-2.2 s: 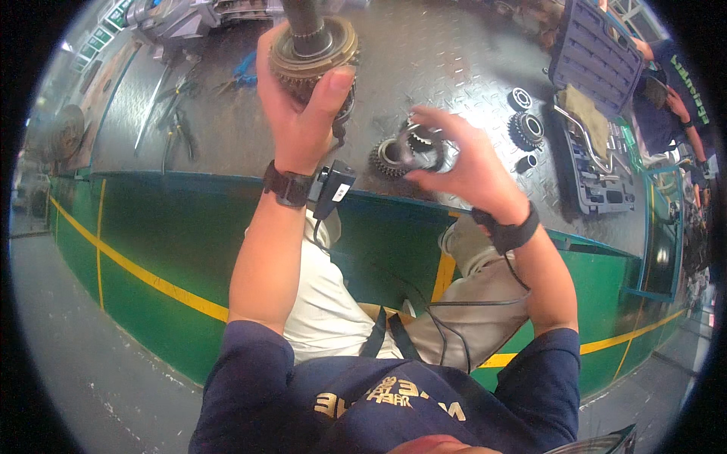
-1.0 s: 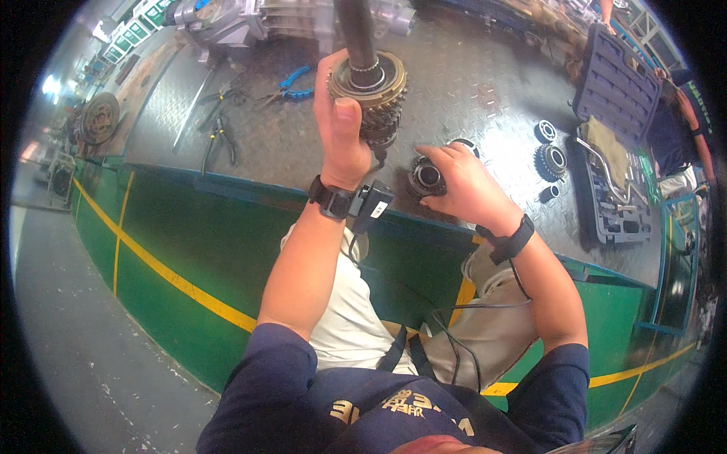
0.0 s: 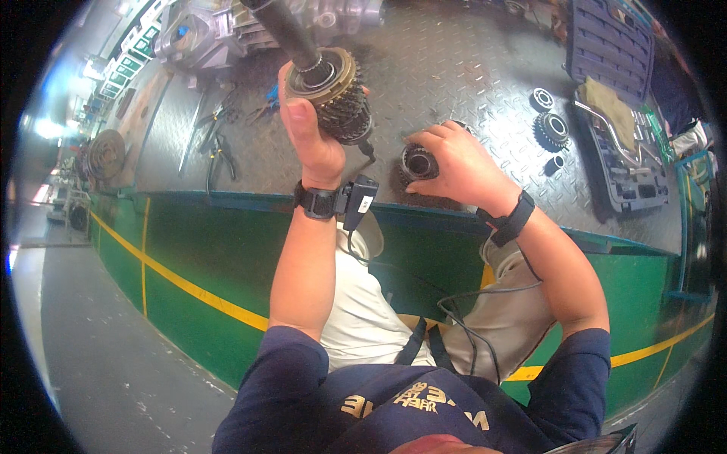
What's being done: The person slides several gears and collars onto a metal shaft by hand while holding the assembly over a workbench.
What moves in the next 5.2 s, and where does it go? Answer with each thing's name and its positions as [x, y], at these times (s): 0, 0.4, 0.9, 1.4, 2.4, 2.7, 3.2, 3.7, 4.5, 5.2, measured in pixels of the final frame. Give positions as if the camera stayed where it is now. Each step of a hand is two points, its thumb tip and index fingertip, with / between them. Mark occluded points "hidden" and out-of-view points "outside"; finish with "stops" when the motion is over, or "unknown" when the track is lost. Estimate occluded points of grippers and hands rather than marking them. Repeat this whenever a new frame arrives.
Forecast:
long splined shaft with helical gears: [324, 84] [319, 84] [319, 84] [281, 97] [261, 120] [265, 124] [280, 117] [279, 113] [278, 113] [298, 113]
grooved steel synchronizer sleeve ring: [421, 162] [422, 163] [428, 148] [429, 148] [410, 158] [389, 141] [434, 143] [436, 145] [574, 149] [551, 135]
short shaft with helical gear and bearing: [359, 137] [359, 137] [359, 134] [342, 134] [371, 137] [377, 135] [396, 132] [398, 133] [531, 151] [523, 152]
left hand: [289, 103]/[321, 61] [283, 101]/[315, 63] [273, 102]/[290, 43] [236, 118]/[279, 66] [222, 146]/[265, 82] [225, 155]/[265, 87] [240, 145]/[288, 84] [240, 143]/[288, 79] [237, 145]/[290, 83] [248, 142]/[301, 78]
right hand: [421, 184]/[412, 143] [423, 182]/[415, 142] [423, 172]/[418, 124] [431, 140]/[425, 131] [429, 146]/[413, 138] [420, 132]/[399, 125] [431, 121]/[415, 116] [436, 126]/[418, 117] [562, 140]/[557, 122] [528, 133]/[546, 116]

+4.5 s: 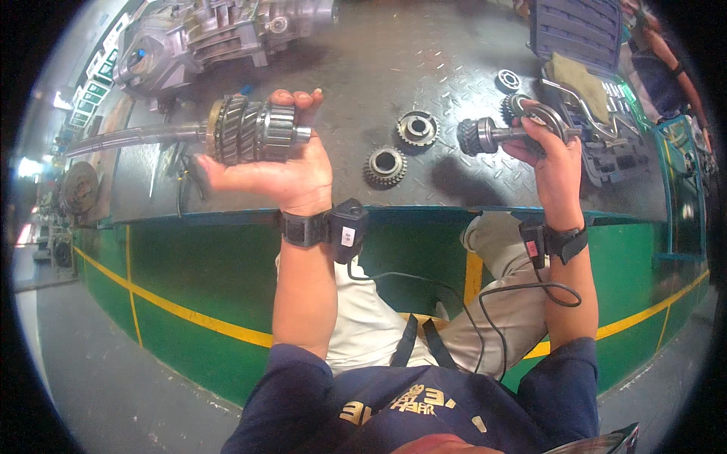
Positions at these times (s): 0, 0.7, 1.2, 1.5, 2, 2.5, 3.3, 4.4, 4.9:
long splined shaft with helical gears: [229, 131] [249, 129] [251, 129] [286, 125] [357, 124] [379, 114] [283, 143] [315, 144] [322, 144]
grooved steel synchronizer sleeve ring: [545, 128] [519, 116] [543, 102] [454, 168] [426, 147] [467, 130] [357, 93] [390, 119] [403, 127]
left hand: [193, 170]/[238, 97] [202, 166]/[249, 91] [204, 167]/[250, 89] [223, 162]/[282, 80] [314, 155]/[346, 74] [358, 127]/[334, 32] [241, 124]/[257, 108] [261, 116]/[296, 101] [267, 113]/[303, 100]
right hand: [531, 121]/[524, 102] [494, 117]/[512, 98] [506, 94]/[525, 79] [425, 164]/[425, 139] [406, 144]/[397, 113] [440, 130]/[433, 92] [305, 174]/[356, 40] [366, 186]/[379, 57] [395, 189]/[378, 76]

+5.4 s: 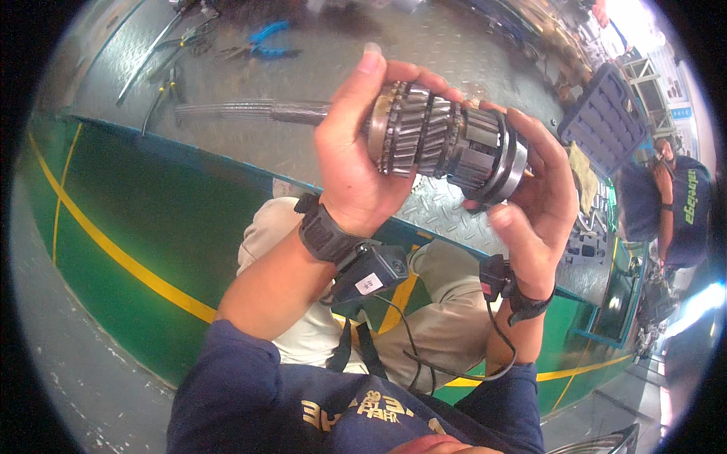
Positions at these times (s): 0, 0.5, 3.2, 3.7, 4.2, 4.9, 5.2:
long splined shaft with helical gears: [395, 128] [409, 130] hidden [396, 131] [571, 32] [483, 119] [426, 132]
grooved steel synchronizer sleeve ring: [504, 166] [504, 167] [503, 173] [502, 168] hidden hidden [679, 339]
left hand: [353, 54]/[416, 70] [370, 55]/[428, 77] unknown
right hand: [485, 212]/[511, 114] [474, 212]/[520, 121] [460, 213]/[522, 140] [456, 216]/[525, 106] unknown

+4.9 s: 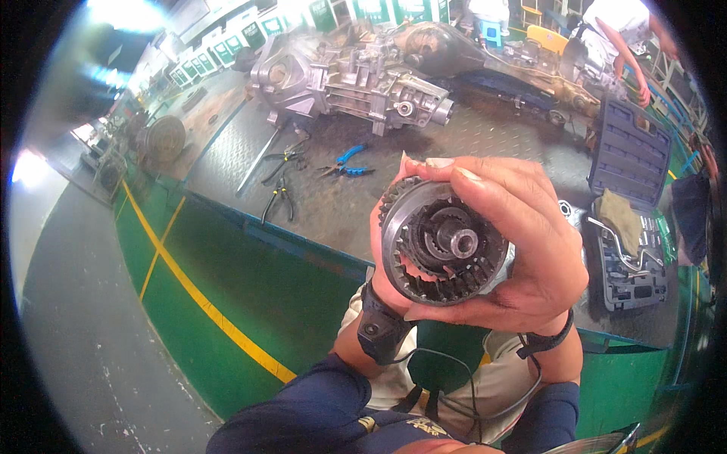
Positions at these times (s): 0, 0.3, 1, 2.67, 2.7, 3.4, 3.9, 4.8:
long splined shaft with helical gears: [423, 222] [411, 231] [424, 248] [439, 250] [437, 250] [420, 233] [394, 204] [419, 209]
grooved steel synchronizer sleeve ring: [445, 243] [429, 256] [440, 270] [464, 264] [462, 263] [455, 248] [422, 202] [456, 209]
short shaft with helical gear and bearing: hidden hidden hidden hidden hidden hidden [522, 249] [567, 235]
left hand: [400, 159]/[447, 162] [402, 169]/[443, 174] [414, 171]/[446, 176] [401, 202]/[450, 193] [400, 202]/[449, 193] [394, 197]/[438, 182] [385, 183]/[407, 167] [402, 175]/[415, 172]
right hand: [421, 299]/[455, 166] [416, 308]/[432, 182] [439, 318]/[428, 209] [462, 320]/[452, 207] [460, 321]/[453, 206] [453, 298]/[456, 196] [505, 248]/[519, 166] [595, 233]/[580, 216]

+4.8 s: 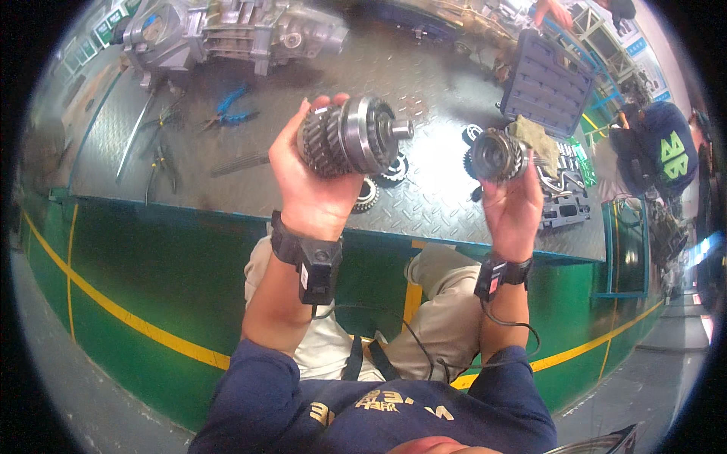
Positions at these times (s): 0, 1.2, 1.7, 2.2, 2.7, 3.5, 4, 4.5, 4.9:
long splined shaft with helical gears: [324, 141] [367, 152] [401, 158] [437, 157] [463, 160] [474, 153] [480, 152] [487, 153] [489, 157]
grooved steel synchronizer sleeve ring: [370, 135] [419, 161] [426, 180] [452, 185] [466, 190] [467, 180] hidden hidden hidden
short shaft with helical gear and bearing: [498, 157] [459, 170] [433, 200] [457, 205] [454, 204] [449, 204] [460, 207] [461, 211] hidden
left hand: [299, 102]/[315, 96] [320, 91]/[364, 93] [451, 104]/[434, 78] [487, 120]/[473, 94] [509, 199]/[513, 110] [490, 197]/[487, 137] [492, 194]/[491, 136] [495, 203]/[496, 133] [493, 206]/[495, 131]
right hand: [531, 155]/[512, 138] [471, 165]/[453, 150] [419, 186]/[403, 178] [438, 194]/[427, 182] [452, 195]/[443, 180] [457, 196]/[438, 199] [531, 185]/[535, 166] [500, 191]/[516, 154] [492, 198]/[514, 158]

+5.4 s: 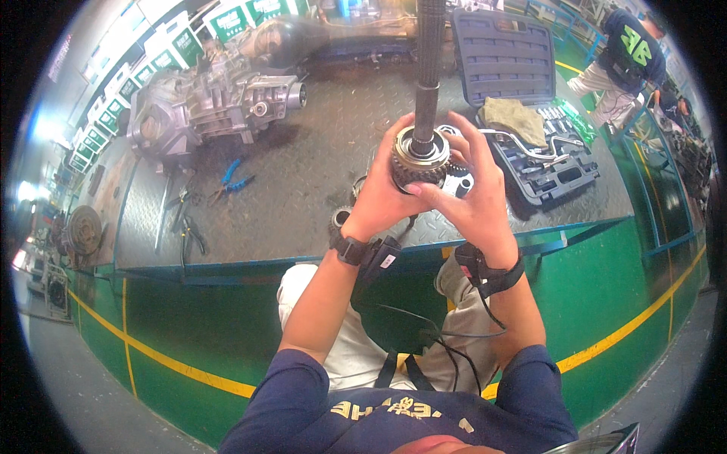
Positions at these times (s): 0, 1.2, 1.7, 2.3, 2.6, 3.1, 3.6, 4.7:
long splined shaft with helical gears: [421, 155] [423, 165] [436, 167] [436, 170] [428, 163] [430, 159] [429, 161] [455, 175]
small cylindrical steel spacer collar: [463, 187] [523, 122] outside outside [400, 90] [405, 140] [429, 142] [448, 162]
left hand: [442, 200]/[409, 116] [447, 205]/[400, 120] [456, 207]/[413, 117] [453, 209]/[409, 119] [448, 203]/[401, 117] [450, 204]/[405, 118] [450, 204]/[404, 117] [462, 208]/[439, 147]
right hand: [415, 185]/[446, 123] [510, 119]/[510, 117] outside outside [441, 90]/[432, 70] [431, 140]/[426, 116] [450, 144]/[440, 101] [392, 206]/[376, 168]

